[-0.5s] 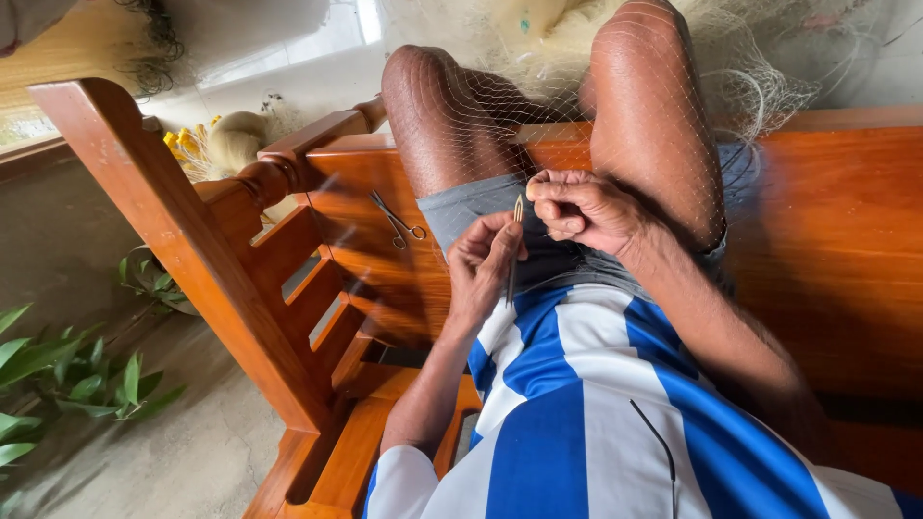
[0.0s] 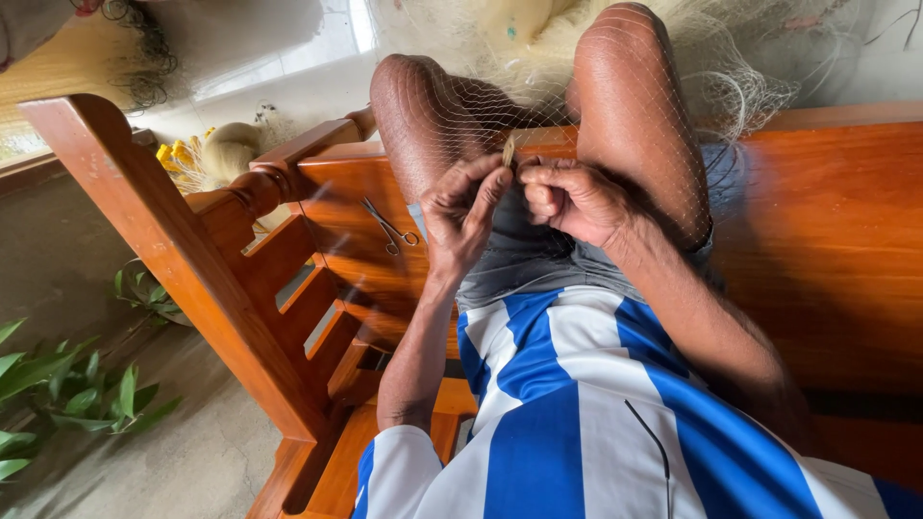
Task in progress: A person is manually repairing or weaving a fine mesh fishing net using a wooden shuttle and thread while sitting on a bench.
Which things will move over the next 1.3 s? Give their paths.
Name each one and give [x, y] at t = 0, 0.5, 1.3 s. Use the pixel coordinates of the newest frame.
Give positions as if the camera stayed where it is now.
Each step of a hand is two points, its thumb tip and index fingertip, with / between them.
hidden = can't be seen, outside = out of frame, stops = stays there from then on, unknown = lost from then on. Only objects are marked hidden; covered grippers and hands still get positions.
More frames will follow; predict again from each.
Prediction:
wooden netting shuttle: [505, 161] [533, 234] hidden
fine mesh fishing net: [534, 108] [517, 103] [509, 103]
left hand: [507, 169]/[505, 153] [524, 281]/[551, 253] [466, 193]/[476, 174]
right hand: [527, 172]/[520, 173] [526, 137]/[522, 141] [528, 130]/[537, 137]

